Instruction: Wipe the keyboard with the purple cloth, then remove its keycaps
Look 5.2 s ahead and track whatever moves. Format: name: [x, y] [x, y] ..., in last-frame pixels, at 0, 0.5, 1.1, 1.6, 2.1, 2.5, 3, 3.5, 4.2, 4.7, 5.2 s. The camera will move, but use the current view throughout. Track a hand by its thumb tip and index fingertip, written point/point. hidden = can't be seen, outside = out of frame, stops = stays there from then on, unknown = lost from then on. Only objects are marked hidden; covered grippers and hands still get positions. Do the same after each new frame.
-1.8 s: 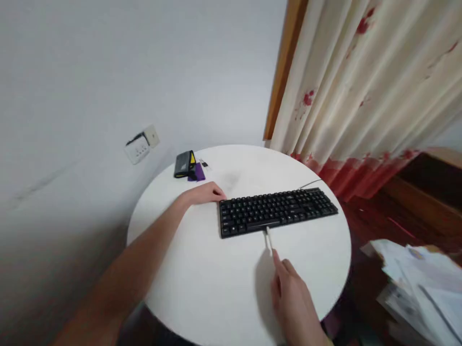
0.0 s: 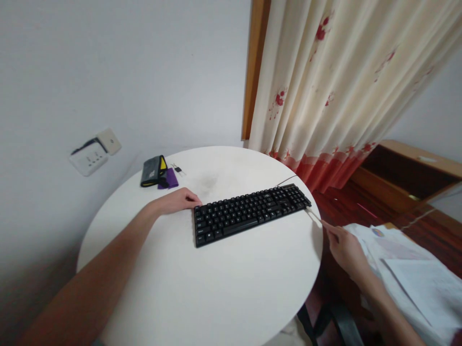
white toothbrush: [318, 217] [319, 217] [288, 231] [272, 238] [178, 286] [261, 188] [274, 157] [272, 158] [271, 159] [268, 158] [271, 161]
left hand: [202, 206]/[201, 211] [202, 207]/[201, 211] [201, 207]/[201, 211] [201, 207]/[201, 211] [199, 208]/[201, 211] [200, 203]/[202, 208] [201, 201]/[202, 206] [200, 200]/[201, 207] [177, 183]/[179, 180] [169, 185]/[168, 183] [163, 169]/[166, 168]
right hand: [330, 231]/[321, 222] [329, 229]/[323, 221] [300, 247]/[291, 235] [284, 258]/[274, 243] [209, 312]/[186, 286] [272, 194]/[264, 192] [277, 158]/[277, 159] unknown

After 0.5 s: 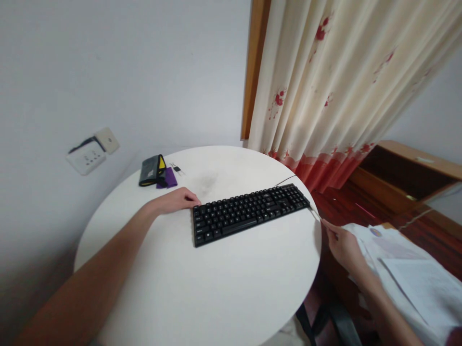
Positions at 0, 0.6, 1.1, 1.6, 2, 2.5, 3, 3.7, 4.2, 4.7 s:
white toothbrush: [318, 217] [287, 231] [271, 238] [177, 286] [260, 188] [273, 157] [272, 158] [270, 159] [268, 158] [270, 161]
left hand: [201, 206]/[200, 211] [200, 206]/[200, 211] [200, 207]/[201, 211] [198, 207]/[200, 211] [199, 203]/[201, 208] [200, 200]/[201, 206] [200, 200]/[200, 206] [176, 182]/[178, 180] [168, 184]/[167, 183] [162, 169]/[165, 168]
right hand: [328, 229]/[322, 221] [299, 247]/[290, 235] [282, 258]/[273, 243] [208, 312]/[185, 286] [271, 194]/[263, 192] [277, 158]/[277, 159] unknown

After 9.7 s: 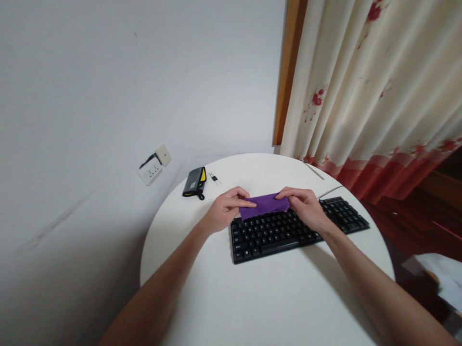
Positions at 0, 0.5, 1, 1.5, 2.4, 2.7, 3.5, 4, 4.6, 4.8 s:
purple cloth: [264, 206] [265, 204] [262, 224] [263, 214] [262, 213] [265, 218] [270, 194] [247, 227] [259, 214] [241, 212]
left hand: [242, 205]/[257, 207] [259, 213]/[260, 194] [271, 220]/[265, 227] [266, 214]/[265, 216] [260, 210]/[261, 200] [262, 208]/[262, 200] [235, 209]/[235, 214] [233, 223]/[233, 224] stops
right hand: [286, 197]/[276, 200] [280, 197]/[277, 188] [272, 201]/[268, 189] [267, 209]/[265, 199] [268, 211]/[268, 205] [267, 208]/[269, 209] [267, 198]/[264, 195] [239, 244]/[229, 245] [254, 203]/[250, 201] [244, 214]/[234, 209]

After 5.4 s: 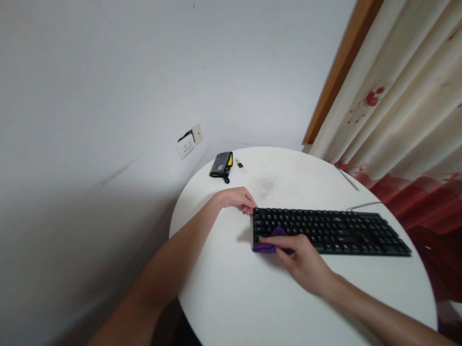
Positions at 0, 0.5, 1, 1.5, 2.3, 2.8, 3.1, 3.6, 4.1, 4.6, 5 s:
purple cloth: [271, 240] [263, 212] [273, 241] [273, 207] [298, 203] [273, 230] [270, 228] [285, 218] [270, 256] [288, 214] [259, 240]
right hand: [275, 247]/[260, 240] [269, 214]/[256, 207] [276, 248]/[263, 242] [281, 209]/[270, 201] [303, 194]/[298, 189] [265, 248]/[248, 240] [277, 224]/[269, 219] [287, 223]/[277, 221] [267, 238]/[260, 239] [293, 217]/[286, 216] [264, 241]/[256, 243]

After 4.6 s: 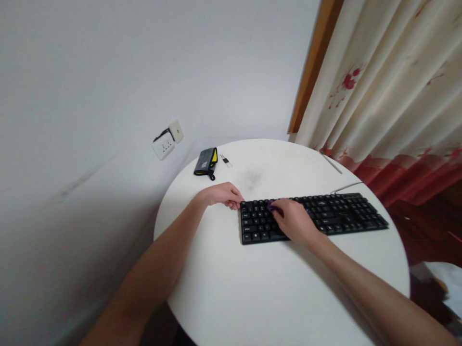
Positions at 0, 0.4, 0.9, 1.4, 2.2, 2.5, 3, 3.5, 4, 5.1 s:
purple cloth: [272, 205] [242, 234] [290, 187] [258, 214] [275, 199] [270, 195] [267, 194] [268, 195] [266, 197] [301, 186]
right hand: [277, 207]/[271, 207] [247, 234]/[240, 237] [292, 187]/[286, 183] [249, 224]/[237, 222] [263, 209]/[251, 204] [276, 189]/[269, 186] [274, 192]/[268, 193] [273, 195]/[267, 197] [264, 203]/[254, 201] [305, 180]/[299, 178]

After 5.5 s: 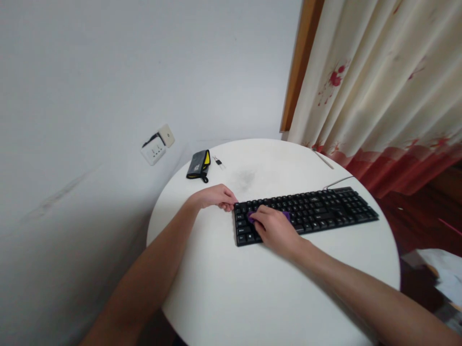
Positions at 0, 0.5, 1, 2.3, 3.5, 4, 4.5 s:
purple cloth: [257, 216] [244, 257] [271, 199] [261, 212] [287, 192] [232, 264] [300, 194]
right hand: [257, 222]/[249, 224] [238, 242]/[230, 246] [275, 201]/[269, 201] [260, 216]/[252, 214] [288, 193]/[284, 195] [237, 265]/[225, 268] [298, 181]/[293, 182]

